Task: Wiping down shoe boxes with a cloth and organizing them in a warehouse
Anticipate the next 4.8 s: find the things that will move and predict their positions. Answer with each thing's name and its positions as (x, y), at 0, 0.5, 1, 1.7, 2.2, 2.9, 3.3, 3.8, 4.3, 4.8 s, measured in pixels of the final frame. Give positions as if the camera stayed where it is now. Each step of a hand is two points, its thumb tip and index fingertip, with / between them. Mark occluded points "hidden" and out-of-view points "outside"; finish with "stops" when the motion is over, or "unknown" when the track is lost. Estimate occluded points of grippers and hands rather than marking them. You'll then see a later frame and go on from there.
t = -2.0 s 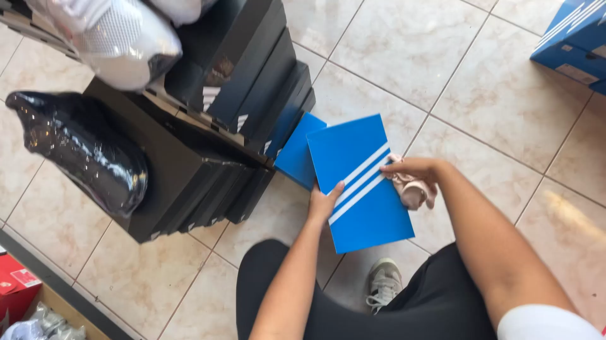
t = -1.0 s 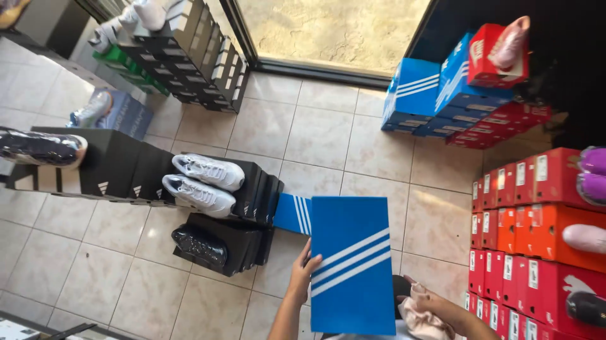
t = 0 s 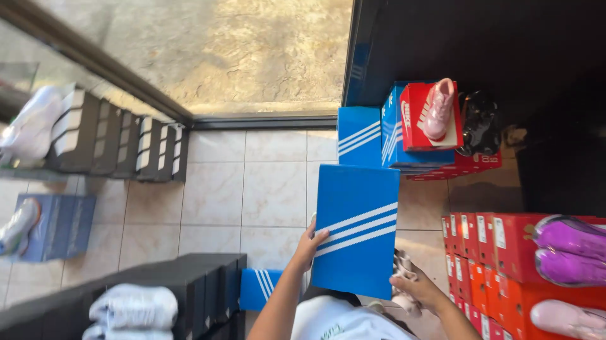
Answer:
blue Adidas shoe box: (356, 230) (364, 175) (374, 159) (365, 145) (365, 145) hidden hidden hidden hidden hidden
blue Adidas shoe box: (260, 288) (260, 288) (260, 288) (260, 288) (260, 288) (266, 291) (271, 280) (294, 263) (293, 267) (292, 261)
pale pink cloth: (405, 285) (370, 211) (361, 188) (363, 214) (322, 300) (285, 284) (280, 267) (292, 255) (270, 260) (289, 268)
left hand: (328, 232)/(320, 216) (343, 156)/(334, 152) (347, 136)/(339, 143) (341, 205)/(344, 201) (311, 308)/(315, 304) (279, 294)/(259, 287) (282, 278)/(265, 277) (266, 275)/(270, 274) stops
right hand: (392, 281)/(395, 264) (365, 190)/(367, 201) (360, 176)/(362, 179) (355, 205)/(355, 204) (329, 302)/(319, 293) (291, 287)/(281, 293) (285, 276)/(275, 275) (295, 263)/(284, 259) (273, 265)/(262, 261) (295, 274)/(284, 275)

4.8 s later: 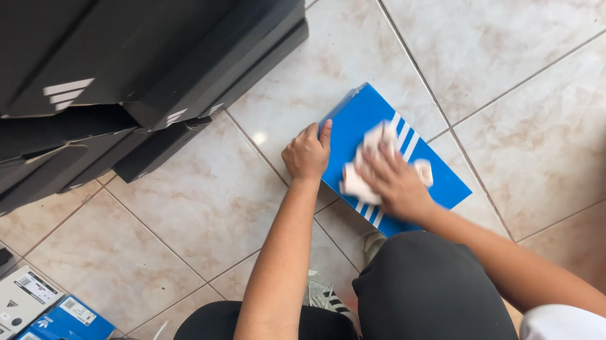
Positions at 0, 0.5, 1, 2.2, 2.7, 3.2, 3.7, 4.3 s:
blue Adidas shoe box: (390, 159) (392, 162) (379, 167) (386, 159) (400, 157) (392, 157) (385, 166) (383, 164)
pale pink cloth: (379, 166) (384, 181) (387, 97) (426, 228) (432, 183) (326, 145) (323, 156) (419, 173)
left hand: (329, 123)/(317, 137) (329, 123)/(320, 129) (325, 119)/(317, 129) (326, 117)/(319, 128) (344, 116)/(323, 94) (360, 108)/(353, 80) (332, 112)/(325, 114) (456, 164)/(475, 142)
right hand: (373, 186)/(356, 168) (376, 206)/(364, 182) (373, 118)/(378, 107) (412, 224)/(415, 219) (431, 229)/(436, 187) (430, 179)/(443, 155) (425, 187)/(436, 163) (432, 190)/(450, 171)

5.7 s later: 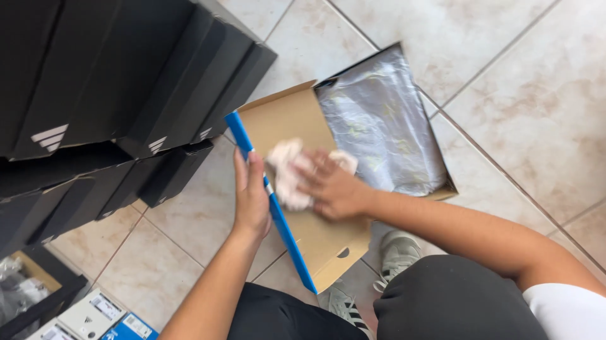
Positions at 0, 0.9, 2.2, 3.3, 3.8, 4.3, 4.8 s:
blue Adidas shoe box: (341, 165) (312, 146) (406, 127) hidden hidden hidden hidden
pale pink cloth: (301, 172) (307, 199) (504, 212) outside hidden hidden hidden
left hand: (256, 152)/(243, 133) (253, 152)/(241, 128) (359, 145)/(335, 127) outside/(452, 260) unknown
right hand: (312, 208)/(291, 183) (324, 221)/(302, 211) (497, 188)/(490, 182) outside unknown

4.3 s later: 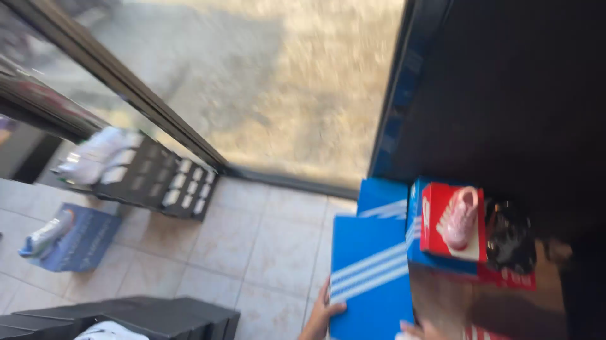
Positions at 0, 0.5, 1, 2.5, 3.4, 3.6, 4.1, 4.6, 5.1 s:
blue Adidas shoe box: (371, 278) (388, 208) (393, 201) (376, 211) stops
pale pink cloth: (407, 335) (391, 287) (386, 264) outside outside outside outside (100, 338) outside
left hand: (344, 307)/(332, 276) (370, 230)/(356, 216) (371, 212)/(361, 207) outside outside outside outside outside outside
right hand: (409, 314)/(406, 314) (400, 263)/(400, 266) (407, 243)/(394, 248) outside outside outside outside (96, 330)/(100, 324) outside

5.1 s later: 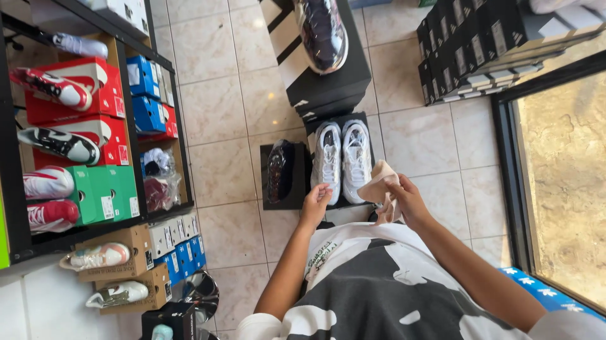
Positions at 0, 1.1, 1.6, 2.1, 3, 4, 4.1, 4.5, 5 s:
pale pink cloth: (381, 188) (334, 228) (301, 173) (335, 171) (392, 151) (361, 149) (344, 138) (367, 180) (336, 174)
black plastic-wrapped shoe: (279, 171) (283, 163) (284, 183) (322, 204) (323, 165) (328, 224) (340, 203) (297, 175) (302, 175)
left hand: (330, 194)/(329, 185) (291, 176)/(276, 172) (272, 198)/(265, 169) (305, 220)/(305, 177) (302, 203)/(321, 163) (332, 247)/(301, 202) (329, 251)/(308, 194) (301, 225)/(283, 179) (323, 234)/(308, 189)
right hand: (387, 183)/(386, 176) (337, 221)/(339, 213) (301, 215)/(294, 181) (336, 222)/(315, 199) (368, 217)/(361, 178) (342, 211)/(326, 194) (357, 192)/(337, 155) (337, 243)/(340, 192) (328, 226)/(316, 216)

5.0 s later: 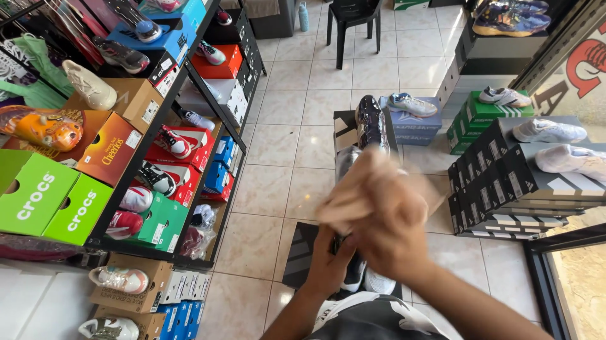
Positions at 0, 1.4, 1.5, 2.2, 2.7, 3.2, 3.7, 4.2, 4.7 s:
pale pink cloth: (374, 191) (385, 258) (392, 245) (415, 225) (409, 272) (409, 259) (395, 272) (306, 244) (323, 227)
black plastic-wrapped shoe: (347, 203) (342, 213) (344, 216) (366, 224) (364, 237) (374, 228) (370, 267) stops
left hand: (354, 241)/(350, 210) (328, 256)/(313, 200) (341, 258)/(334, 211) (374, 245)/(349, 212) (385, 248)/(351, 234) (391, 235)/(359, 222) (334, 255)/(328, 246) (287, 256)/(285, 254) (293, 256)/(291, 251)
right hand: (361, 229)/(355, 216) (382, 271)/(379, 253) (394, 249)/(392, 225) (402, 261)/(403, 224) (411, 273)/(410, 263) (410, 260)/(412, 253) (393, 285)/(398, 277) (296, 249)/(303, 245) (308, 226)/(314, 220)

